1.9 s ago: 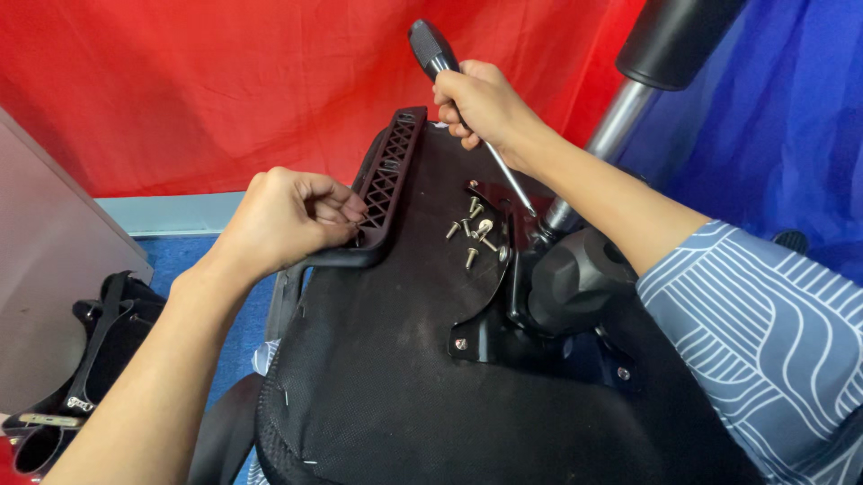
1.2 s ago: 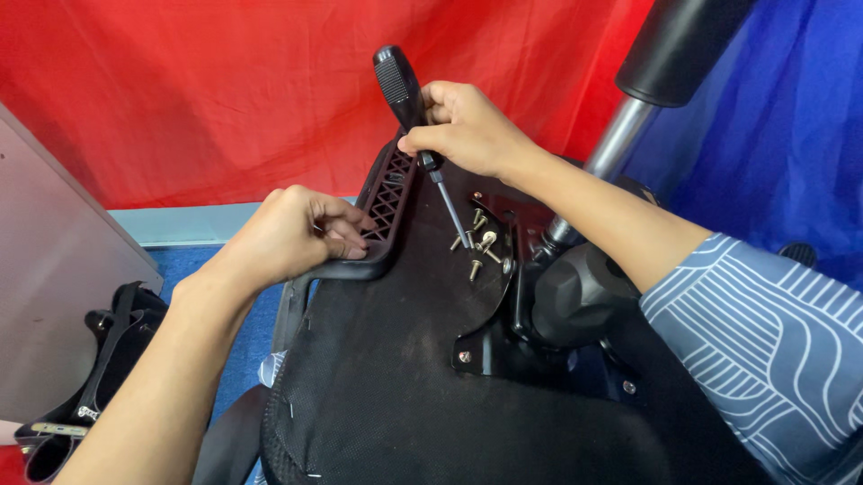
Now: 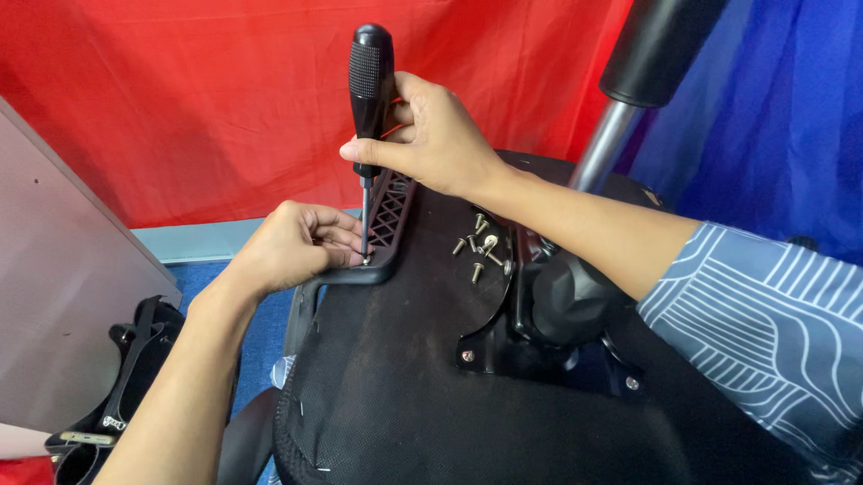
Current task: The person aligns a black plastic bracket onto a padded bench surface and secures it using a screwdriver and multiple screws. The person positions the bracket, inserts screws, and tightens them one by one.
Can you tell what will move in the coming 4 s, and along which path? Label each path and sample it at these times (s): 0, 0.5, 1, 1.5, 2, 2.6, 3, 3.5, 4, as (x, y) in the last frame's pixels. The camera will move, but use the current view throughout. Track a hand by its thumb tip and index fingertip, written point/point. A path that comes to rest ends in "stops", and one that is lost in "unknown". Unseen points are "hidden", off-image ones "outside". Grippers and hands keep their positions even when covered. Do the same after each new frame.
left hand: (353, 255)/(363, 237) (351, 252)/(362, 240) (374, 234)/(371, 221) (377, 233)/(380, 213) (371, 220)/(385, 205) (385, 213)/(380, 196) (396, 220)/(384, 195) (378, 212)/(386, 193) (377, 209)/(375, 193)
right hand: (349, 151)/(362, 114) (354, 146)/(369, 114) (343, 171)/(355, 102) (359, 169)/(371, 119) (371, 148)/(372, 82) (361, 167)/(369, 90) (357, 187)/(367, 129) (360, 173)/(348, 97) (362, 174)/(359, 111)

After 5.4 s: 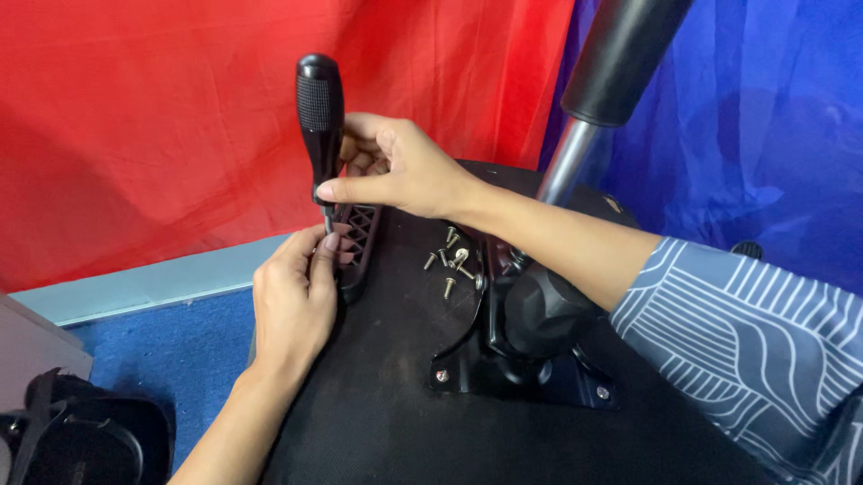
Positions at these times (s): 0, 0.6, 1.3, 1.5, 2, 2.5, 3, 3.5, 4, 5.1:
black-handled screwdriver: (324, 159) (310, 169) (287, 173) (302, 172) (308, 166) (302, 168) (332, 166) (307, 166) stops
left hand: (333, 236)/(336, 226) (334, 240)/(337, 229) (322, 243)/(325, 239) (329, 242)/(318, 235) (328, 248)/(324, 226) (320, 255)/(328, 231) (321, 248)/(318, 236) (294, 240)/(305, 219) (322, 243)/(321, 230) (318, 251)/(327, 240)
right hand: (325, 193)/(308, 154) (317, 206)/(294, 149) (292, 216)/(281, 182) (291, 226)/(316, 191) (306, 203)/(294, 141) (311, 198)/(288, 137) (306, 206)/(301, 173) (289, 199)/(300, 166) (298, 187)/(282, 112) (300, 212)/(305, 164)

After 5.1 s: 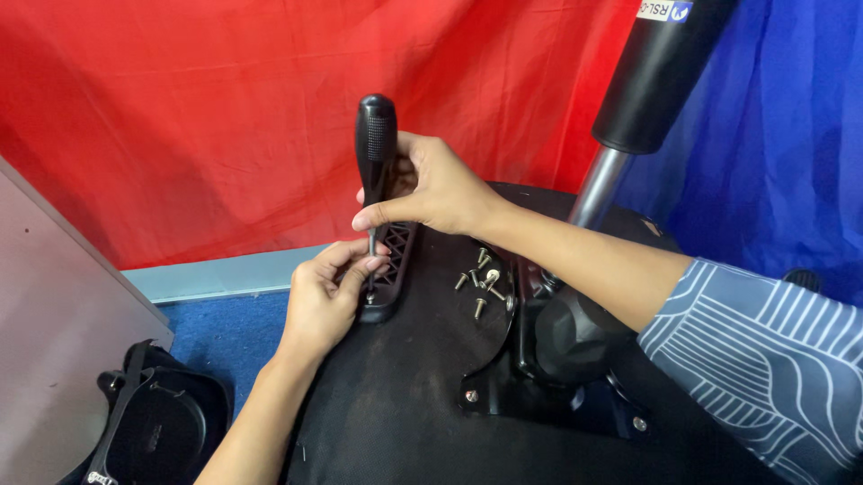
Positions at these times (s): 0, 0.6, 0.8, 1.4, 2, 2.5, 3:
black-handled screwdriver: (374, 186) (385, 186) (377, 185) (385, 180) (393, 192) (375, 195) (374, 190)
left hand: (373, 260)/(382, 251) (389, 257)/(380, 236) (388, 259)/(380, 234) (382, 249)/(384, 232) (389, 258)/(392, 247) (388, 262)/(386, 251) (386, 259)/(387, 241)
right hand: (363, 224)/(372, 181) (373, 214)/(362, 147) (374, 214)/(349, 151) (370, 220)/(366, 153) (398, 220)/(361, 182) (384, 238)/(363, 201) (369, 245)/(372, 198)

